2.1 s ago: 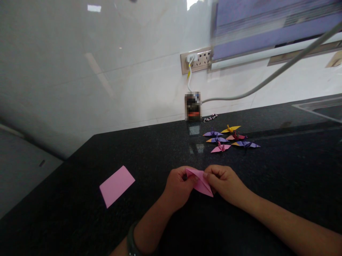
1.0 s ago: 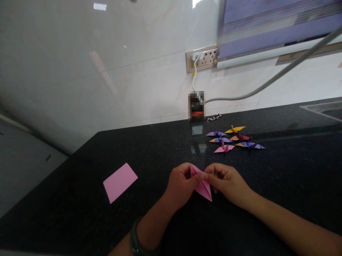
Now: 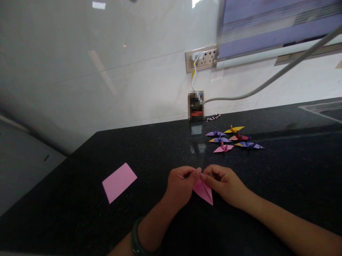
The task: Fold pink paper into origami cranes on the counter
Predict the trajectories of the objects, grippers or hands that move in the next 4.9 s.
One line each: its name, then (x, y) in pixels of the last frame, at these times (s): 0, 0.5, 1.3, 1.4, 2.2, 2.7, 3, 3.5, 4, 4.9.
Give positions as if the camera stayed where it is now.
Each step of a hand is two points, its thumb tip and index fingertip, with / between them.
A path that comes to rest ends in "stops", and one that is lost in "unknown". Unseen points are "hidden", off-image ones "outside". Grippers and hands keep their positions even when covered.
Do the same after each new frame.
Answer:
folded pink origami paper: (203, 188) (199, 180) (200, 180) (198, 176) (203, 180) (205, 183) (207, 185) (205, 182) (199, 174) (195, 170)
left hand: (200, 169)/(201, 179) (195, 166)/(196, 176) (195, 167)/(198, 172) (193, 165)/(196, 169) (202, 173)/(203, 172) (203, 172)/(204, 181) (205, 175)/(203, 187) (202, 172)/(202, 182) (197, 166)/(198, 171) (192, 164)/(192, 163)
right hand: (202, 176)/(204, 182) (208, 170)/(207, 178) (202, 179)/(210, 188) (203, 179)/(209, 186) (211, 168)/(207, 160) (207, 171)/(207, 179) (209, 171)/(205, 174) (207, 172)/(206, 177) (209, 163)/(205, 171) (207, 169)/(208, 178)

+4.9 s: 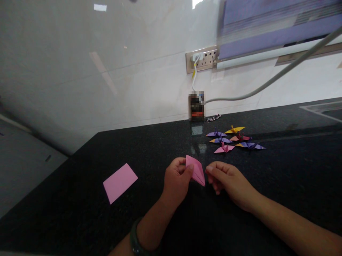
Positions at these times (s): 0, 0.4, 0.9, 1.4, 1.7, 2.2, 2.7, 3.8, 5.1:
folded pink origami paper: (196, 171) (201, 177) (202, 182) (200, 184) (201, 186) (200, 187) (200, 189) (201, 192) (206, 171)
left hand: (192, 164)/(193, 164) (200, 168)/(204, 175) (198, 169)/(201, 169) (194, 166)/(197, 174) (201, 170)/(200, 171) (198, 169)/(199, 175) (198, 169)/(199, 174) (202, 170)/(199, 184) (205, 172)/(204, 177)
right hand: (207, 170)/(209, 179) (205, 169)/(206, 180) (204, 173)/(205, 182) (201, 177)/(206, 185) (202, 178)/(207, 185) (202, 182)/(206, 186) (202, 183)/(207, 189) (201, 185)/(208, 189) (208, 171)/(207, 159)

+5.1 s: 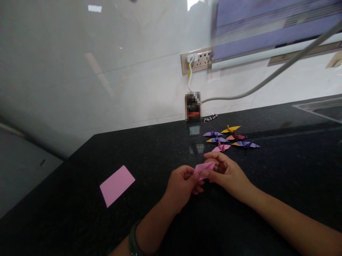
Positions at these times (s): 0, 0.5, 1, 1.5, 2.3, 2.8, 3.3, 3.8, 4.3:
left hand: (202, 172)/(201, 177) (201, 170)/(201, 170) (201, 173)/(202, 165) (200, 173)/(202, 166) (197, 165)/(206, 177) (198, 166)/(205, 178) (197, 168)/(202, 180) (198, 169)/(201, 181) (201, 170)/(203, 182)
right hand: (204, 171)/(204, 159) (203, 171)/(202, 175) (206, 165)/(203, 169) (207, 163)/(203, 168) (206, 168)/(199, 171) (205, 169)/(197, 169) (204, 169)/(197, 170) (203, 170)/(198, 171) (203, 168)/(200, 173)

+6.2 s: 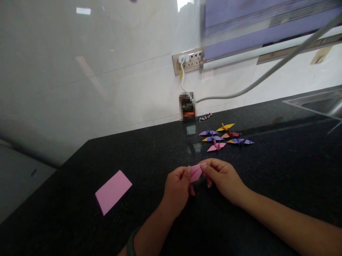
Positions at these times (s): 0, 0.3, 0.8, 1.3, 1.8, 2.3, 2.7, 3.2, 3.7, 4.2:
folded pink origami paper: (196, 173) (197, 172) (199, 174) (199, 175) (199, 175) (197, 174) (197, 172) (198, 174) (199, 166) (195, 160)
left hand: (191, 168)/(197, 179) (193, 170)/(197, 178) (197, 174)/(202, 178) (196, 173)/(200, 177) (194, 174)/(198, 178) (193, 173)/(196, 181) (194, 170)/(197, 178) (197, 172)/(199, 178) (188, 169)/(189, 178) (181, 161)/(198, 174)
right hand: (202, 164)/(198, 169) (201, 170)/(199, 163) (201, 171)/(198, 175) (203, 172)/(198, 176) (210, 172)/(203, 177) (206, 169)/(204, 169) (201, 171)/(200, 167) (201, 164)/(206, 176) (208, 156)/(209, 168) (207, 166)/(199, 159)

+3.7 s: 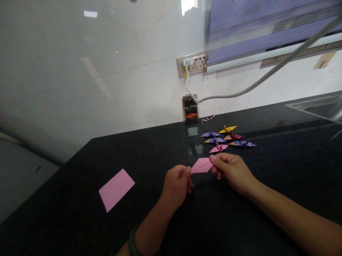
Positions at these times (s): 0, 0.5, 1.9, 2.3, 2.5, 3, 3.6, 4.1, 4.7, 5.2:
folded pink origami paper: (202, 166) (199, 160) (192, 172) (200, 172) (203, 173) (204, 173) (203, 173) (196, 167) (200, 174) (201, 174)
left hand: (192, 168)/(193, 178) (185, 161)/(201, 174) (193, 168)/(197, 174) (197, 173)/(195, 172) (205, 181)/(205, 179) (203, 180)/(205, 180) (197, 171)/(202, 173) (191, 165)/(198, 168) (196, 170)/(204, 174) (196, 169)/(203, 174)
right hand: (211, 156)/(212, 168) (211, 166)/(203, 160) (200, 181)/(198, 176) (207, 164)/(205, 162) (206, 168)/(205, 162) (206, 171)/(203, 164) (207, 171)/(203, 161) (204, 169)/(206, 170) (206, 169)/(203, 172) (206, 168)/(205, 174)

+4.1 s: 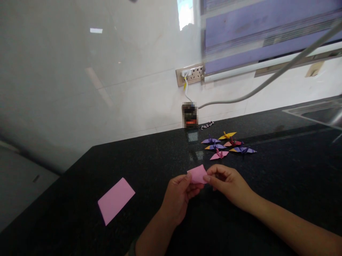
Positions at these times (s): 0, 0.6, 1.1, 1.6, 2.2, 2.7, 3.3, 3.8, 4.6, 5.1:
folded pink origami paper: (198, 175) (202, 183) (202, 183) (202, 182) (205, 181) (201, 180) (205, 182) (207, 186) (208, 186) (209, 189)
left hand: (192, 173)/(199, 176) (197, 178)/(205, 182) (197, 178)/(205, 183) (196, 177)/(204, 182) (204, 186)/(205, 187) (199, 182)/(201, 185) (202, 186)/(204, 190) (204, 188)/(208, 187) (206, 186)/(205, 186) (204, 188)/(206, 187)
right hand: (205, 177)/(207, 179) (207, 177)/(204, 180) (207, 176)/(206, 182) (207, 179)/(203, 179) (208, 175)/(205, 171) (207, 178)/(206, 175) (211, 181)/(206, 172) (206, 187)/(203, 184) (204, 185)/(206, 183) (206, 188)/(207, 183)

